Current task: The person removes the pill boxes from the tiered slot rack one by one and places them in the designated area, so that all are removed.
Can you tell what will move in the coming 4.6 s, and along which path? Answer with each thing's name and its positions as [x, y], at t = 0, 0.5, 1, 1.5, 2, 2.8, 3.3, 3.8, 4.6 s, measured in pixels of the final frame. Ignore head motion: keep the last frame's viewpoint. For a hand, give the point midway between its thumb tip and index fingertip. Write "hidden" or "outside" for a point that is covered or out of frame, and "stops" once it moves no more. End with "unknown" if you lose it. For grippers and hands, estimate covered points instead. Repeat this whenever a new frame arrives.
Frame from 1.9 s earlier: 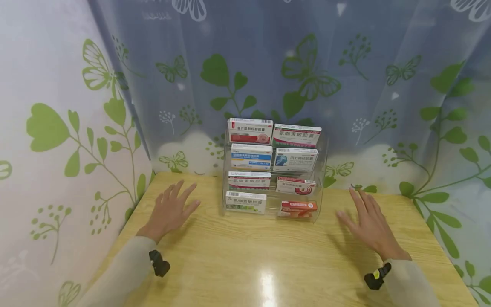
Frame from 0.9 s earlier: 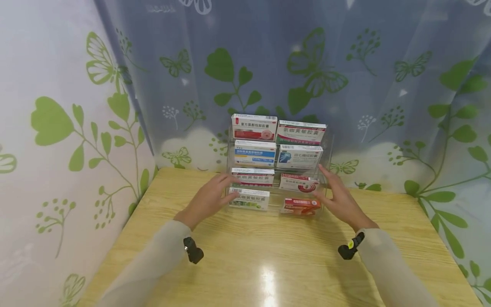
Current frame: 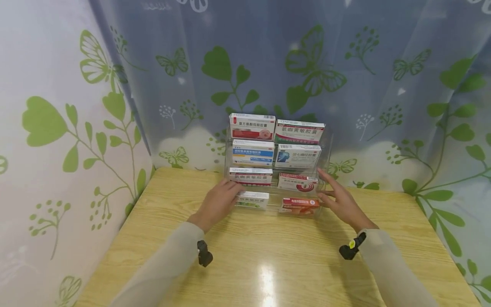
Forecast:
white pill box with green plant picture: [250, 200] [248, 193] [237, 237] [239, 241] stops
red pill box with human figure: [300, 206] [300, 206] [300, 206] [300, 206] [300, 206] [300, 206] [298, 203] [287, 214] [282, 246]
left hand: [243, 192] [238, 188] [231, 219] [233, 224] [243, 210] [290, 201] [287, 197] [275, 204] [271, 228]

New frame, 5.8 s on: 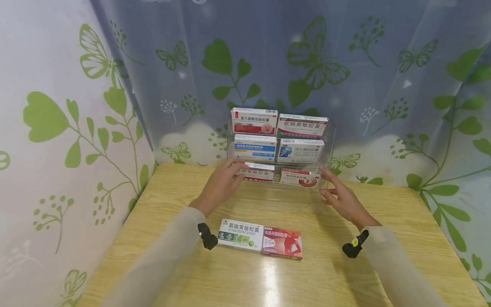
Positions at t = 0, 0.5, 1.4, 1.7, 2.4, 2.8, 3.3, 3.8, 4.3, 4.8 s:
white pill box with magenta and green stripes: [254, 172] [254, 173] [247, 171] [240, 201] [233, 261] [234, 262] [234, 264] stops
left hand: [247, 172] [244, 166] [235, 166] [229, 192] [227, 241] [230, 242] [230, 242] [235, 238] stops

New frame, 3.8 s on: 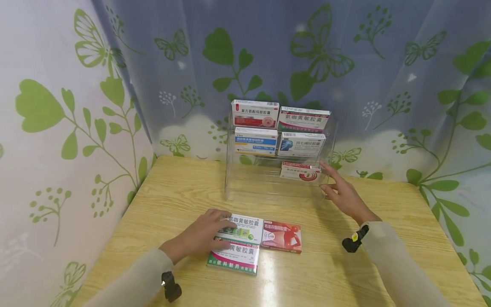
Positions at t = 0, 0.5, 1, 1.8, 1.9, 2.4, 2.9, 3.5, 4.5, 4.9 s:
white pill box with red rings: [300, 171] [300, 171] [300, 171] [300, 171] [300, 171] [300, 171] [300, 171] [300, 172] [284, 244] [284, 265]
left hand: [234, 231] [235, 231] [235, 233] [235, 232] [234, 230] [258, 191] [282, 171] [287, 168] [269, 227] [270, 246]

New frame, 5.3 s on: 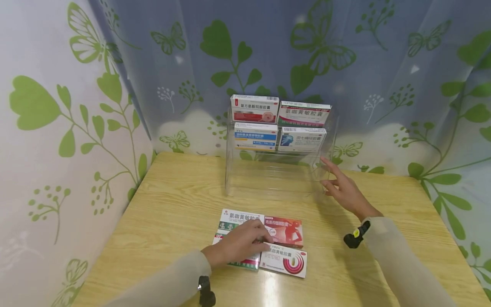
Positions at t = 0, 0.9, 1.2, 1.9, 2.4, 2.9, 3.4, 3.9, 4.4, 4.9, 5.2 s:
white pill box with blue and orange stripes: [255, 136] [255, 136] [255, 136] [255, 136] [255, 137] [266, 124] [324, 179] [333, 233] [327, 235] stops
left hand: [269, 241] [237, 169] [234, 163] stops
right hand: [318, 169] [318, 169] [322, 159] [281, 127] [264, 132] [282, 120] [337, 170] [341, 215] [331, 219] [336, 188] [332, 153]

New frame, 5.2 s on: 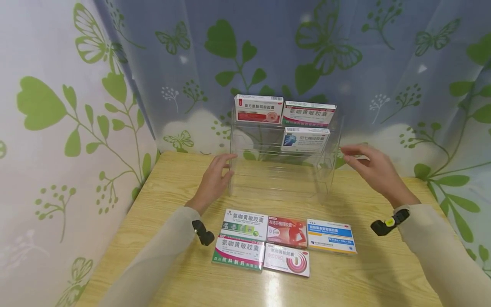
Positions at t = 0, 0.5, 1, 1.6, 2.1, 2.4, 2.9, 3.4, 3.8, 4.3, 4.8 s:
white pill box with blue head picture: [305, 140] [305, 140] [297, 141] [313, 135] [333, 222] [342, 266] [339, 269] stops
right hand: [337, 154] [316, 134] [307, 135] [328, 130] [347, 206] [352, 243] [351, 252] [349, 250] [359, 200] [347, 128] [328, 108]

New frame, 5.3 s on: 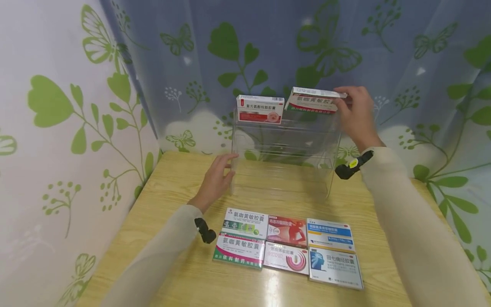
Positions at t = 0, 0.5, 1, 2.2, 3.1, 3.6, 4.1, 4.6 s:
white pill box with magenta and green stripes: [315, 101] [375, 117] [393, 216] [379, 244] [367, 242] stops
white pill box with red band and pink flower: [260, 109] [260, 109] [260, 109] [260, 109] [260, 109] [260, 109] [260, 111] [281, 92]
right hand: [331, 98] [396, 112] [403, 201] [389, 223] [338, 111] [291, 98] [273, 108] [299, 93]

